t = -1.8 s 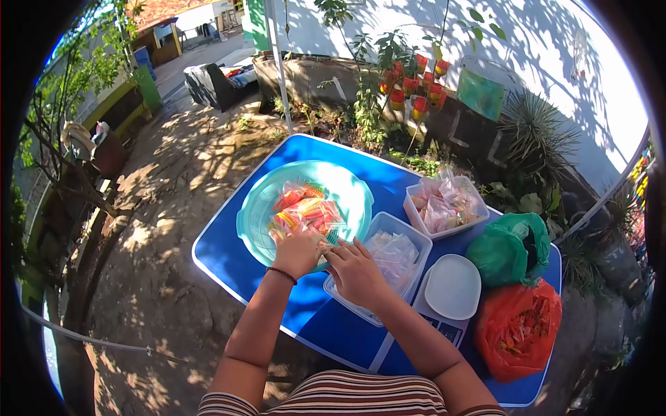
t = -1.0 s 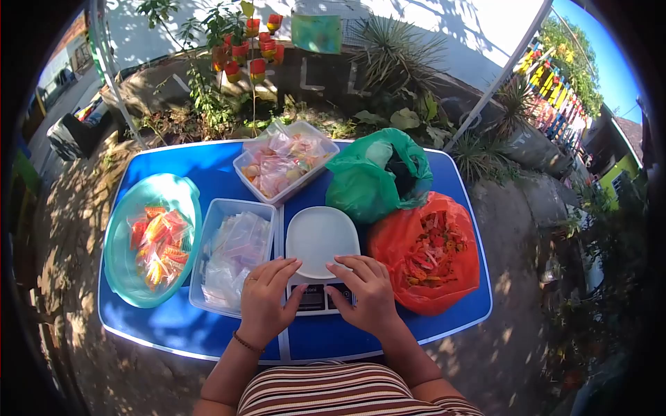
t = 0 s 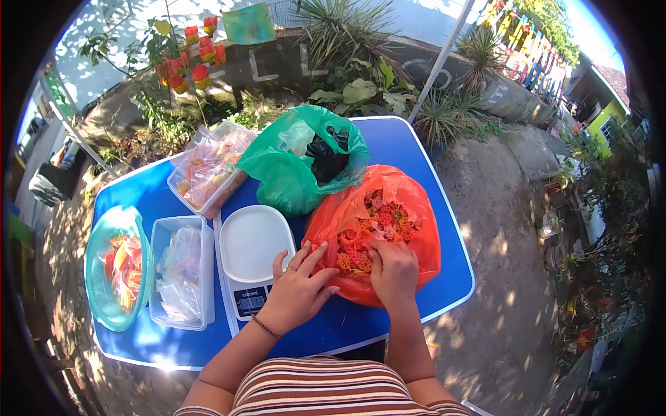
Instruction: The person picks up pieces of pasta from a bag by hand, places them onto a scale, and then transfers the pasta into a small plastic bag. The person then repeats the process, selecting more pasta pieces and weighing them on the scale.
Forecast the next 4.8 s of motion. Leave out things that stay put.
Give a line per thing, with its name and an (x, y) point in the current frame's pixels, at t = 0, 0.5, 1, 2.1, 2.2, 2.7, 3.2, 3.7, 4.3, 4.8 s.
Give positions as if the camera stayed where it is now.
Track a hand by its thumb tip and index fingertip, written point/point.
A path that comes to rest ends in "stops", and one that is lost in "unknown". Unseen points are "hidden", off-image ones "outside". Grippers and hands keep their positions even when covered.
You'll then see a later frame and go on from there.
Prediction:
red pasta piece: hidden (295, 248) (247, 252) stops
green pasta piece: hidden hidden hidden hidden hidden hidden (358, 231) (259, 246) stops
left hand: (333, 291)/(333, 273) (300, 304)/(296, 293) (293, 308)/(291, 298) (330, 318)/(332, 308) (328, 317)/(330, 307) (325, 320)/(328, 310) (324, 319)/(327, 309) (309, 322)/(309, 310) (324, 325)/(325, 317) (324, 323)/(327, 313)
right hand: (374, 254)/(372, 245) (301, 256)/(302, 243) (297, 250)/(295, 240) (367, 240)/(371, 232) (361, 238)/(363, 226) (350, 231)/(354, 224) (362, 249)/(364, 245) (266, 259)/(266, 254) (373, 241)/(378, 233) (345, 266)/(345, 254)

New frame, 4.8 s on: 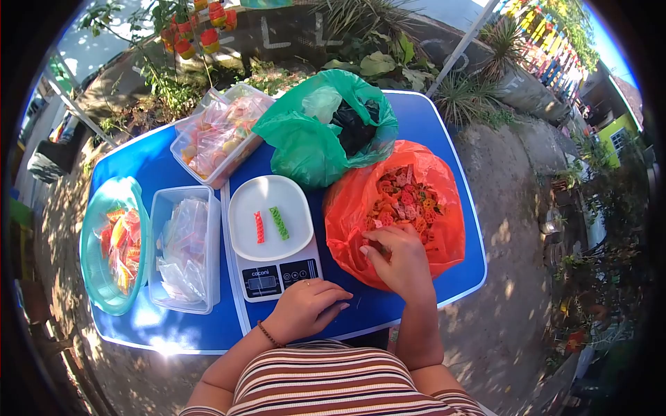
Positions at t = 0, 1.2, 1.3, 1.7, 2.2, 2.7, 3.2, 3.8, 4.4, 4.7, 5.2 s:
white pasta piece: hidden hidden hidden (393, 210) (279, 227) (269, 233) stops
white pasta piece: hidden hidden hidden hidden hidden hidden (399, 203) (252, 215) stops
left hand: (343, 308)/(347, 298) (344, 307)/(349, 297) (344, 309)/(348, 298) (343, 310)/(349, 300) (326, 312)/(329, 300) (332, 312)/(337, 304) (333, 313)/(336, 304) (273, 293)/(273, 283) (250, 284)/(252, 274) (249, 284)/(248, 269) (252, 289)/(253, 275)
right hand: (368, 248)/(369, 235) (401, 203)/(398, 194) (398, 209)/(398, 202) (411, 220)/(413, 213) (287, 250)/(282, 237) (393, 238)/(388, 226) (411, 214)/(406, 209) (287, 239)/(281, 230) (300, 270)/(298, 263) (301, 273)/(297, 263) (299, 278)/(294, 268)

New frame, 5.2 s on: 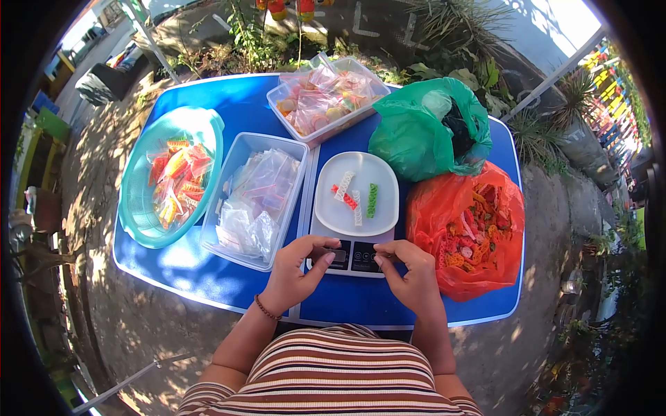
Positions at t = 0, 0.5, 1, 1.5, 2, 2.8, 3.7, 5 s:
green pasta piece: (371, 201) (371, 201) (371, 201) (371, 201) (371, 201) (352, 249) (359, 246) (324, 272)
white pasta piece: (357, 209) (357, 209) (357, 209) (357, 209) (357, 209) (357, 209) (357, 209) (356, 238)
small clear plastic bag: hidden hidden (257, 224) (345, 269) (349, 259) (334, 255) (350, 256) (326, 262)
left hand: (330, 258)/(335, 245) (265, 224)/(267, 209) (262, 226)/(264, 213) (329, 276)/(322, 271) (348, 262)/(355, 250) (342, 262)/(336, 250) (350, 259)/(359, 249) (337, 252)/(332, 241)
right hand: (381, 259)/(380, 249) (370, 262)/(368, 251) (366, 262)/(364, 250) (358, 272)/(356, 248) (374, 240)/(372, 230) (371, 252)/(368, 241) (370, 241)/(381, 231) (377, 236)/(373, 225)

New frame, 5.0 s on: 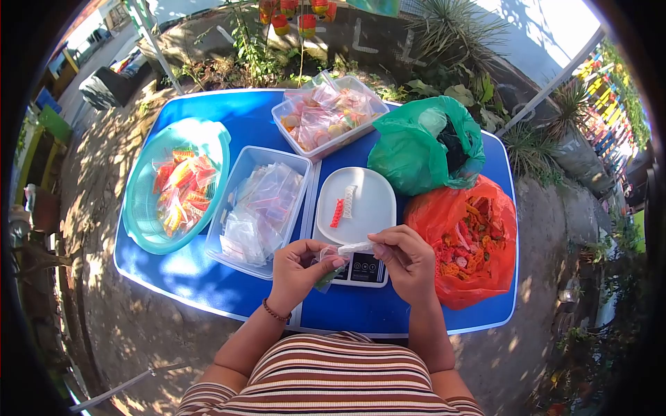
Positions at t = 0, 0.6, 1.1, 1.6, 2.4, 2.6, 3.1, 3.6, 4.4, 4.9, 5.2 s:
red pasta piece: (337, 213) (337, 213) (337, 213) (337, 213) (337, 213) (346, 229) (364, 237) (358, 277) (342, 302) (362, 291) hidden
green pasta piece: (326, 280) (332, 279) (331, 271) (336, 283) (344, 288) (344, 281) (338, 283) (342, 291) (349, 304) (369, 287) hidden
white pasta piece: (356, 248) (340, 258) hidden hidden hidden (336, 279) hidden hidden hidden hidden hidden
white pasta piece: (350, 201) (350, 201) (362, 221) (351, 258) (331, 273) (327, 276) hidden hidden hidden hidden hidden
small clear plastic bag: (328, 270) (334, 269) (330, 264) (341, 271) (339, 277) (338, 271) (335, 269) (347, 282) (344, 287) (358, 279) (363, 278)
left hand: (338, 261)/(334, 251) (344, 263)/(345, 255) (330, 254)/(335, 247) (348, 269)/(349, 255) (332, 251)/(349, 255) (324, 244)/(345, 248) (341, 268)/(339, 255) (355, 290)/(357, 274) (343, 267)/(359, 271) (349, 273)/(352, 266) (355, 279)/(358, 273)
right hand: (376, 246)/(373, 235) (352, 248)/(352, 243) (366, 228)/(364, 219) (366, 250)/(364, 245) (349, 262)/(348, 257) (361, 236)/(352, 224) (370, 242)/(369, 238) (374, 272)/(374, 266) (354, 284)/(359, 269) (380, 275)/(383, 274) (380, 281)/(385, 279)

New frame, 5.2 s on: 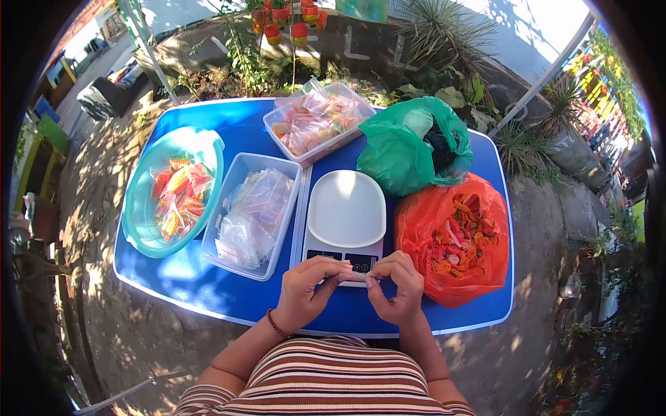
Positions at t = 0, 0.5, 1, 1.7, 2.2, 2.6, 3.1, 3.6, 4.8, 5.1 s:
small clear plastic bag: (355, 278) (354, 280) (354, 275) (315, 273) (231, 248) (195, 200) stops
left hand: (344, 277)/(347, 270) (350, 281)/(349, 273) (352, 276)/(350, 269) (299, 276)/(302, 264) (203, 270)/(194, 260) (206, 256)/(189, 234) (310, 264)/(309, 243) (299, 268)/(310, 234) unknown
right hand: (369, 278)/(374, 276) (359, 278)/(363, 275) (367, 273)/(373, 271) (319, 274)/(312, 266) (220, 262)/(206, 250) (218, 254)/(204, 235) (364, 262)/(362, 250) (365, 277)/(360, 267) (359, 286)/(352, 269) (381, 275)/(379, 261)

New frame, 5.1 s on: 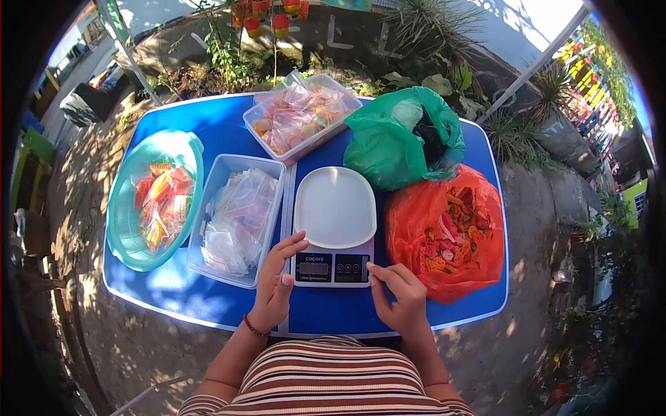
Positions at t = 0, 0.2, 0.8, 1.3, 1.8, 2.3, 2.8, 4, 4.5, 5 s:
red pasta piece: hidden hidden hidden hidden hidden hidden (440, 243) (380, 215) (349, 211) (349, 211)
yellow pasta piece: hidden hidden hidden hidden hidden hidden hidden (408, 228) (372, 219) (372, 219)
right hand: (374, 278)/(371, 264) (455, 242)/(455, 227) (451, 230)/(451, 222) (458, 224)/(458, 211) (463, 250)/(464, 237) (450, 232)/(453, 225) (448, 246)/(448, 238) (386, 234)/(394, 223) (432, 217)/(433, 214) (445, 213)/(449, 208)

